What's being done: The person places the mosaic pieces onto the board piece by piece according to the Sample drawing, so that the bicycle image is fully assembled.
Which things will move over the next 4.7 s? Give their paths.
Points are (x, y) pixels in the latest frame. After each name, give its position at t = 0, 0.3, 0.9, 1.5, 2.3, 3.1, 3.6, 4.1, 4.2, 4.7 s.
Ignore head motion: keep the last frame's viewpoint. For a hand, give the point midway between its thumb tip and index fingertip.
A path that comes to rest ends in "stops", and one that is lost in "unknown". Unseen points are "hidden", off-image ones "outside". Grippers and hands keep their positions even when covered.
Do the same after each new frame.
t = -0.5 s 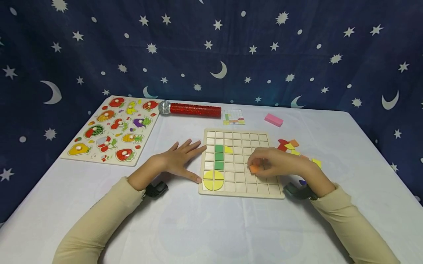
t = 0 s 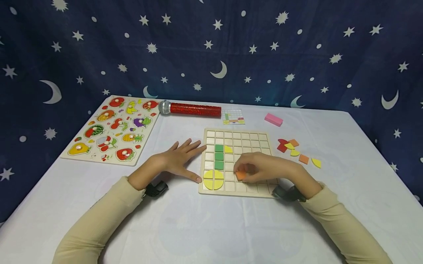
orange square tile: (241, 175) (234, 176) (230, 176) stops
orange square tile: (304, 159) (304, 159) (304, 159) (304, 159) (304, 159) (304, 159) (304, 159) (298, 158) (297, 158) (293, 160)
right hand: (240, 179) (234, 181) (230, 180) (237, 182) (271, 164) (302, 153) (303, 161) (298, 161) (297, 161) (292, 163)

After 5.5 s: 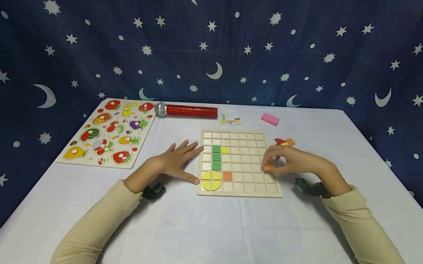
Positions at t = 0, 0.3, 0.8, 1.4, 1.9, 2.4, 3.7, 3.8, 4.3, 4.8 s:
orange square tile: (268, 167) (259, 173) (247, 178) (238, 177) stops
right hand: (268, 172) (260, 177) (247, 182) (242, 181) (241, 183) (242, 178) (290, 144) (290, 145) (293, 146) (293, 148)

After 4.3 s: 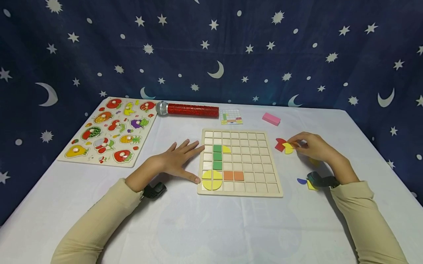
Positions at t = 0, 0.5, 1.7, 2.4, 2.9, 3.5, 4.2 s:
orange square tile: (295, 145) (296, 145) (270, 160) (252, 176) stops
right hand: (295, 146) (295, 148) (270, 164) (252, 179) (250, 180) (254, 172) (278, 147)

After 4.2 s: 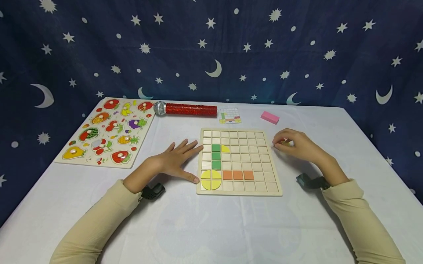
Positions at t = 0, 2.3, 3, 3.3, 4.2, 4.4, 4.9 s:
red quarter-circle tile: hidden (275, 148) (263, 161) (257, 166) stops
right hand: (277, 145) (278, 150) (264, 166) (260, 170) (266, 163) (271, 158) (278, 156)

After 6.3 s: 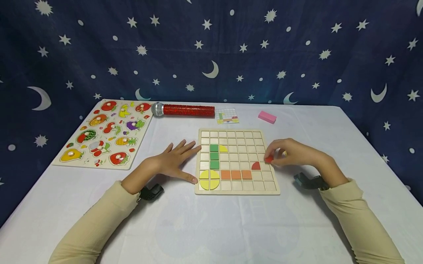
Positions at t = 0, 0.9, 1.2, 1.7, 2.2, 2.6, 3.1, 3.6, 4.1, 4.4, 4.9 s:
yellow quarter-circle tile: hidden hidden hidden hidden (288, 147) (289, 149) (288, 148) (289, 150) (289, 149) (286, 149) (270, 158)
right hand: (271, 163) (267, 170) (270, 165) (286, 155) (293, 148) (292, 151) (290, 150) (290, 151) (291, 152) (288, 153) (273, 162)

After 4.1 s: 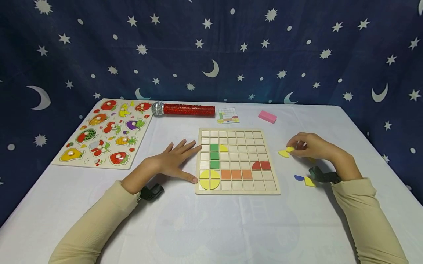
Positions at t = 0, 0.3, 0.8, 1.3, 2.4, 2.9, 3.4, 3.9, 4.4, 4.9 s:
yellow quarter-circle tile: (290, 149) (286, 149) (271, 158) (261, 172) (258, 175) stops
right hand: (292, 151) (288, 152) (273, 162) (262, 176) (264, 178) (277, 163) (283, 157) (285, 158) (283, 159) (284, 155)

